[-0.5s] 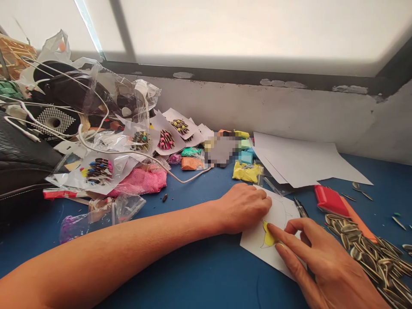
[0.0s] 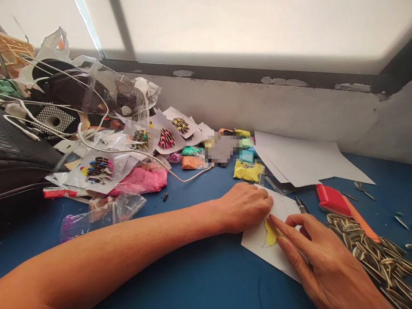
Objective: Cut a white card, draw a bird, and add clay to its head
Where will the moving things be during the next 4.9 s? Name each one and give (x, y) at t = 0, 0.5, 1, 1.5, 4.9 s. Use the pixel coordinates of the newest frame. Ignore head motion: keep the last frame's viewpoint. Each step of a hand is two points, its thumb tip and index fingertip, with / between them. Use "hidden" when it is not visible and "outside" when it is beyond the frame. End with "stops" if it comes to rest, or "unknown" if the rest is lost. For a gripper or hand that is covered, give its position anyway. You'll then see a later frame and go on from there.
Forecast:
left hand: (263, 208)/(261, 209) (263, 208)/(261, 209) (264, 209)/(261, 208) (262, 208)/(260, 209) (272, 203)/(267, 205)
right hand: (282, 238)/(267, 218) (279, 238)/(267, 222) (281, 246)/(266, 225) (277, 241)/(265, 222) (292, 256)/(285, 250)

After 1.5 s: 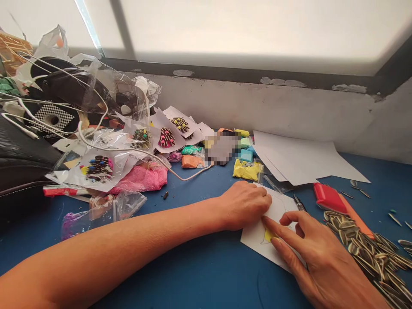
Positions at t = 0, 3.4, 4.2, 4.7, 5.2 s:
left hand: (261, 205)/(259, 206) (271, 201)/(265, 203) (331, 243)/(302, 236) (293, 230)/(300, 231) (274, 210)/(280, 215)
right hand: (275, 237)/(264, 219) (290, 251)/(283, 245) (309, 241)/(305, 241) (312, 244)/(315, 254) (280, 244)/(273, 247)

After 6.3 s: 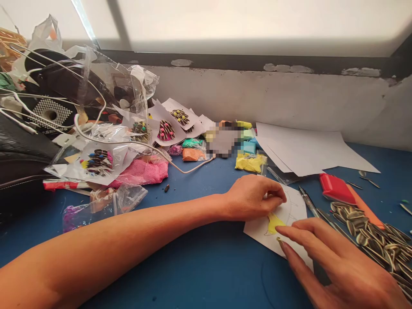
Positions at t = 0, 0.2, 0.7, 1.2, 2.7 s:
right hand: (290, 248)/(277, 237) (285, 236)/(278, 241) (282, 240)/(271, 242) (295, 239)/(285, 229) (284, 254)/(268, 234)

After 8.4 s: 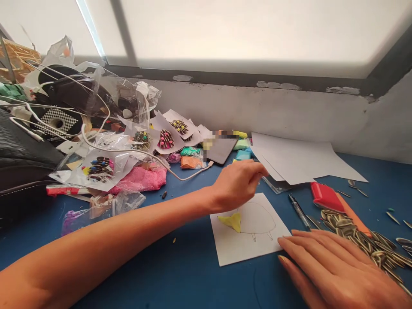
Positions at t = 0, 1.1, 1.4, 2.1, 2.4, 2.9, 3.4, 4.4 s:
white card with bird drawing: (248, 228) (245, 227) (248, 234) (269, 259) stops
piece of yellow clay: (231, 221) (229, 220) (231, 227) (255, 246) (256, 246) (253, 246) (252, 247) (254, 251)
left hand: (259, 175)/(267, 180) (239, 201)/(240, 202) (242, 202)/(244, 207) (280, 205)/(275, 216) stops
right hand: (290, 254)/(277, 244) (297, 248)/(280, 243) (296, 250)/(284, 242) (295, 259)/(275, 247) (292, 258)/(273, 243) (281, 257)/(255, 240) (280, 258)/(254, 240) (266, 263)/(248, 237)

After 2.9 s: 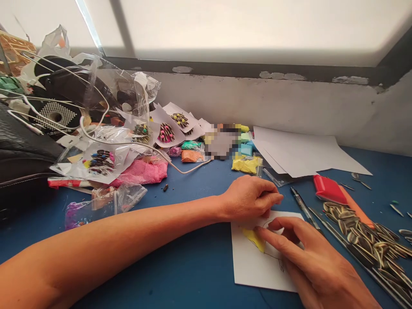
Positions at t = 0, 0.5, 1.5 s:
right hand: (283, 249)/(257, 232) (282, 249)/(256, 232) (268, 254)/(250, 229)

